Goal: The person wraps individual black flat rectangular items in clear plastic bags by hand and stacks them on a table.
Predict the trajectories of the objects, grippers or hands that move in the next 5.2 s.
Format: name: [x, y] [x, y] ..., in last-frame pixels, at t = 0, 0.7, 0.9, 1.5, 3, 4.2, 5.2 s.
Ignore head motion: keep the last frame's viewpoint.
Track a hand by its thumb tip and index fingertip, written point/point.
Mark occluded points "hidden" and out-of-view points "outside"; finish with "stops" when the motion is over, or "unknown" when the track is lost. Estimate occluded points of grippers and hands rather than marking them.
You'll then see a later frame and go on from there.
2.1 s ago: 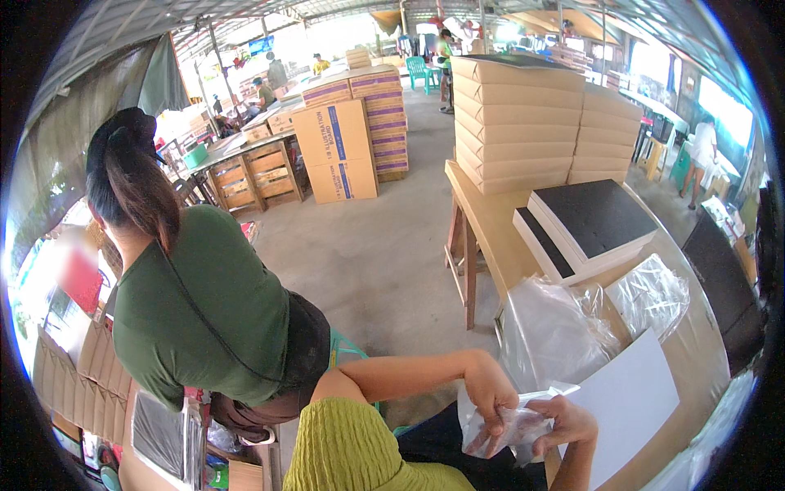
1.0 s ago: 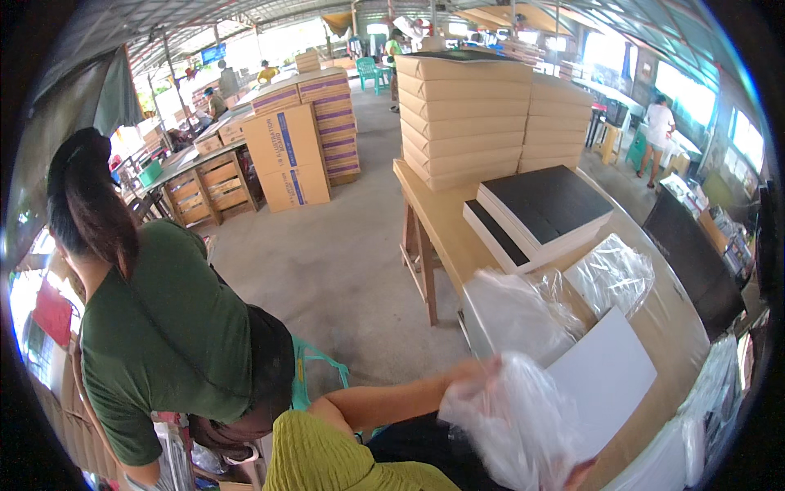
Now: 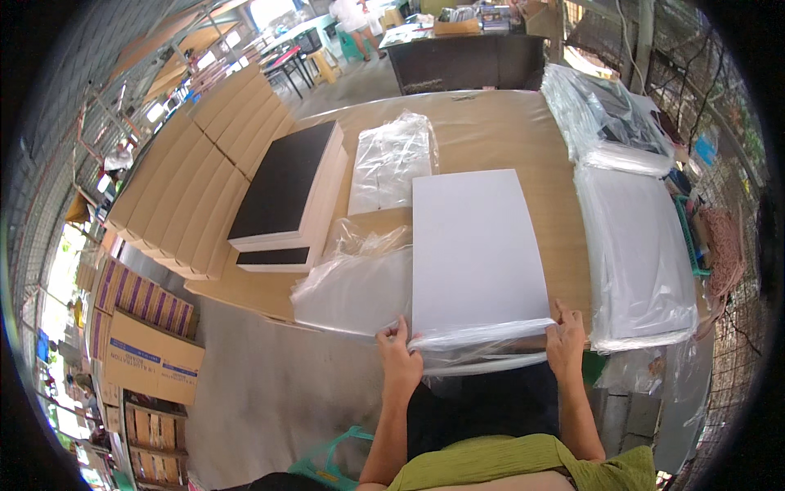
black-and-white board: [476, 252] [483, 296] [482, 295] [467, 183] [496, 324] [646, 254] [633, 261]
clear plastic bag: [478, 346] [510, 374] [535, 357] [483, 180] [501, 321] [646, 253] [633, 261]
left hand: [410, 343]/[401, 318] [390, 365]/[403, 316] [325, 323]/[357, 277] [373, 210]/[367, 217] [416, 443]/[418, 418] [604, 349]/[619, 339] [335, 300]/[328, 294]
right hand: [555, 327]/[557, 307] [587, 332]/[583, 318] [601, 322]/[597, 299] [586, 171]/[575, 170] [559, 426]/[548, 412] [693, 327]/[692, 322] [710, 308]/[712, 298]

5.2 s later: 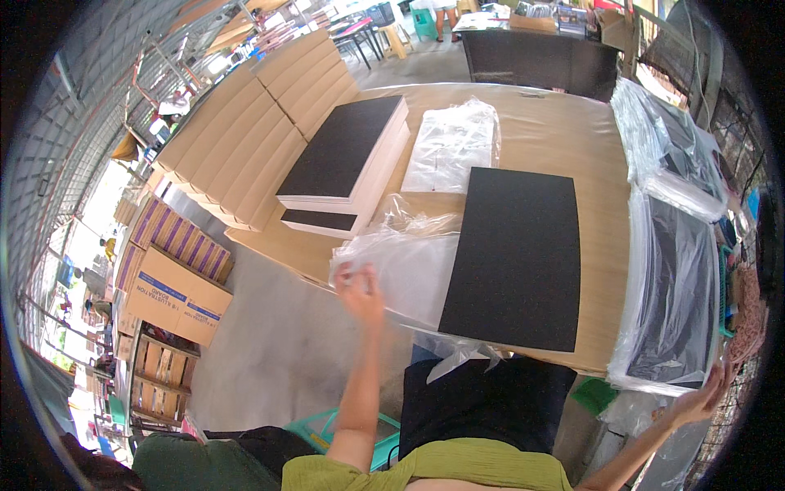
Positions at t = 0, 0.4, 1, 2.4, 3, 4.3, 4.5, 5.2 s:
black-and-white board: [518, 255] [518, 255] [518, 255] [518, 255] [518, 255] [518, 255] [518, 255] [525, 269]
clear plastic bag: [399, 276] [396, 276] [393, 295] [478, 383] [489, 390] [506, 335] [503, 335] [505, 354]
left hand: [373, 272]/[368, 264] [332, 276]/[328, 274] [355, 286]/[331, 261] [378, 387]/[401, 395] [399, 345]/[430, 338] [400, 291]/[420, 316] [447, 310]/[444, 300] [436, 343]/[430, 307]
right hand: [723, 372]/[729, 362] [519, 302]/[510, 298] [373, 277]/[372, 270] [543, 377]/[520, 372] [553, 394]/[536, 390] [606, 348]/[593, 337] [580, 344]/[583, 340] [587, 350]/[591, 349]

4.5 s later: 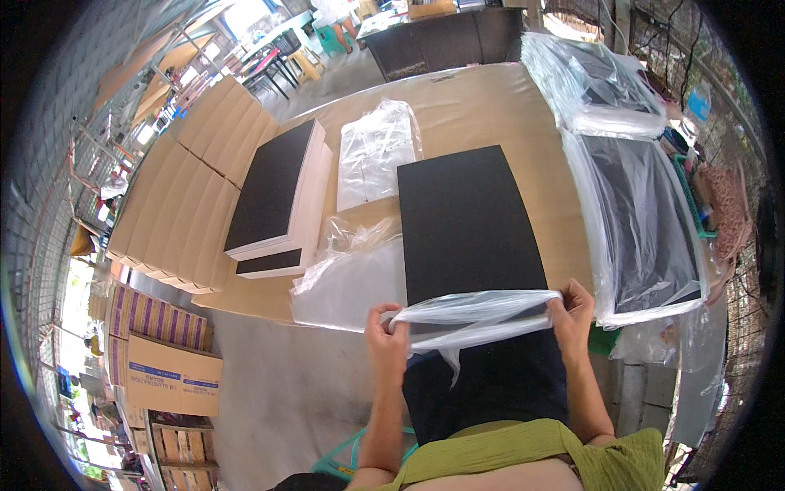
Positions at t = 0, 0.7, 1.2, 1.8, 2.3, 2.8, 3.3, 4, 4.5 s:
black-and-white board: [469, 227] [473, 249] [470, 276] [435, 173] [439, 200] [472, 334] [478, 326] [559, 244] [652, 224]
clear plastic bag: [472, 319] [478, 336] [470, 355] [439, 163] [439, 187] [466, 304] [480, 322] [568, 243] [655, 224]
left hand: [408, 314]/[402, 305] [409, 349]/[392, 316] [329, 354]/[360, 297] [329, 220]/[321, 249] [404, 307]/[361, 258] [391, 398]/[386, 369] [402, 437]/[402, 415] [469, 352]/[478, 349] [612, 306]/[629, 301]
right hand: [553, 302]/[554, 297] [562, 305]/[565, 303] [607, 335]/[585, 308] [562, 141]/[549, 128] [539, 240]/[555, 193] [558, 354]/[545, 335] [566, 415]/[555, 402] [641, 326]/[638, 317] [701, 298]/[702, 292]

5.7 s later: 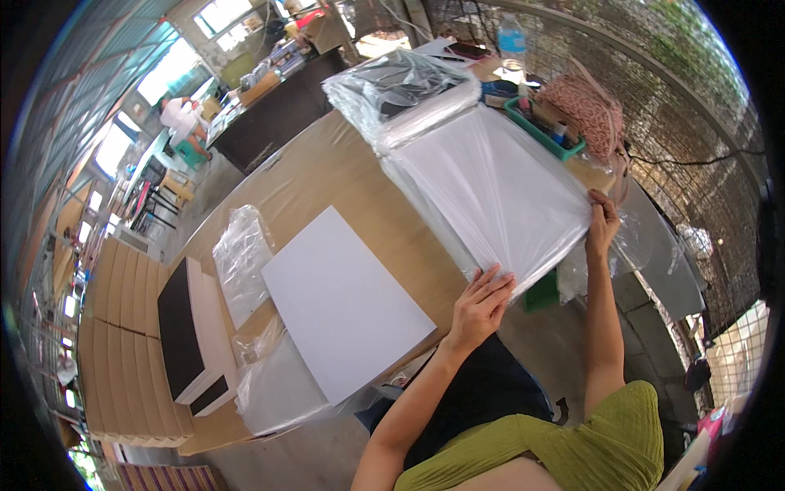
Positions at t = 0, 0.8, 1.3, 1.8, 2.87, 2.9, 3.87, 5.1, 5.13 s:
black-and-white board: [493, 196] [442, 218] stops
clear plastic bag: [493, 196] [442, 218] stops
black-and-white board: [343, 301] [343, 301] [343, 301] [343, 301] [343, 301] [343, 301] [338, 304] [255, 266] [255, 265]
clear plastic bag: hidden [285, 396] [278, 404] [276, 426] [312, 431] [295, 438] [376, 378] [242, 277] [244, 275]
left hand: [507, 293]/[513, 282] [257, 430]/[252, 429] [253, 440]/[247, 445] [249, 437]/[222, 435] [295, 477]/[294, 456] [280, 477]/[277, 456] [338, 406]/[322, 388] [208, 350]/[208, 347] [216, 350]/[216, 347]
right hand: [595, 201]/[592, 192] [541, 201]/[532, 188] [288, 404]/[273, 403] [247, 422]/[242, 421] [360, 369]/[367, 388] [361, 372]/[372, 391] [435, 311]/[423, 299] [318, 185]/[323, 180] [323, 196]/[327, 193]

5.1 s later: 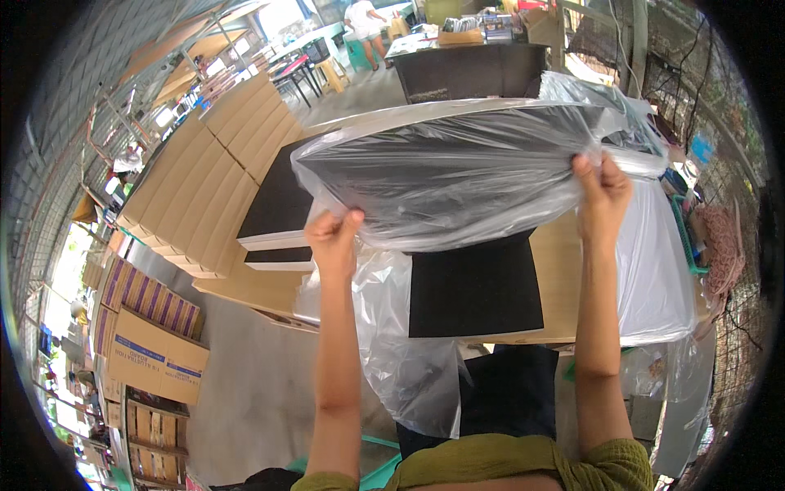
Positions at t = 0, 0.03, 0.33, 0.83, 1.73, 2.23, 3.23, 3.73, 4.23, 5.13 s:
black-and-white board: [448, 174] [447, 174] [449, 157] [472, 334] [482, 312] [640, 253] [635, 250] [627, 249] stops
clear plastic bag: [448, 174] [447, 174] [449, 157] [470, 298] [481, 312] [640, 253] [635, 250] [627, 249] stops
clear plastic bag: [399, 344] [399, 344] [399, 344] [399, 344] [399, 344] [399, 344] [399, 344] [380, 319] [373, 325] [359, 314]
left hand: [357, 211]/[355, 209] [360, 218]/[359, 215] [389, 238]/[378, 228] [385, 368]/[385, 334] [400, 429]/[398, 412] [581, 337]/[594, 333] [599, 342]/[612, 326] [333, 318]/[322, 311] [333, 317]/[325, 309] [336, 312]/[301, 271]
right hand: [575, 156]/[574, 155] [568, 166]/[567, 166] [545, 199]/[546, 194] [558, 342]/[550, 305] [566, 406]/[558, 390] [699, 334]/[699, 325] [690, 323]/[697, 315] [649, 274]/[648, 258] [402, 302]/[392, 296] [360, 304]/[351, 293]

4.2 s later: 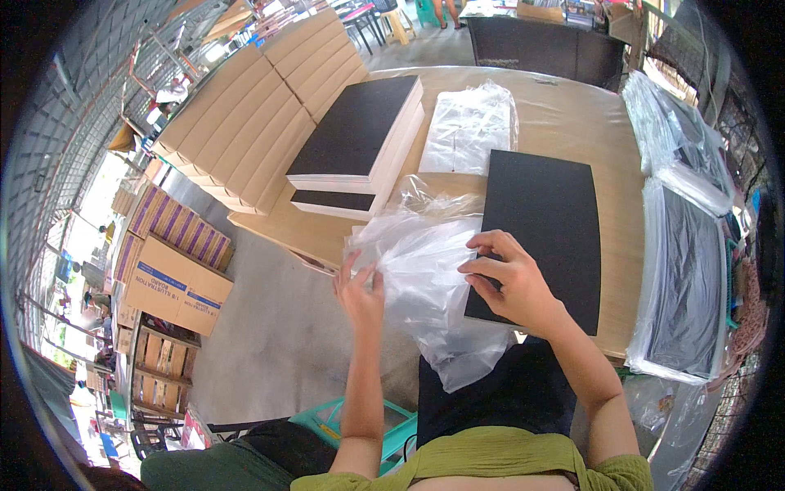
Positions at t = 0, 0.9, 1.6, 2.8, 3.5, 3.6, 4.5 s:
black-and-white board: [542, 227] [542, 227] [542, 227] [542, 227] [542, 227] [542, 227] [544, 245]
clear plastic bag: [429, 295] [435, 286] [448, 290] [569, 380] [576, 329] [562, 322] [547, 321]
left hand: [383, 275]/[375, 266] [400, 276]/[366, 222] [392, 261]/[368, 261] [399, 382]/[429, 388] [397, 280]/[458, 255] [420, 292]/[454, 272] [456, 314]/[456, 280]
right hand: [476, 279]/[468, 271] [425, 271]/[418, 256] [416, 251]/[416, 235] [582, 365]/[562, 371] [611, 384]/[598, 376] [618, 356]/[611, 346] [606, 326]/[607, 317]

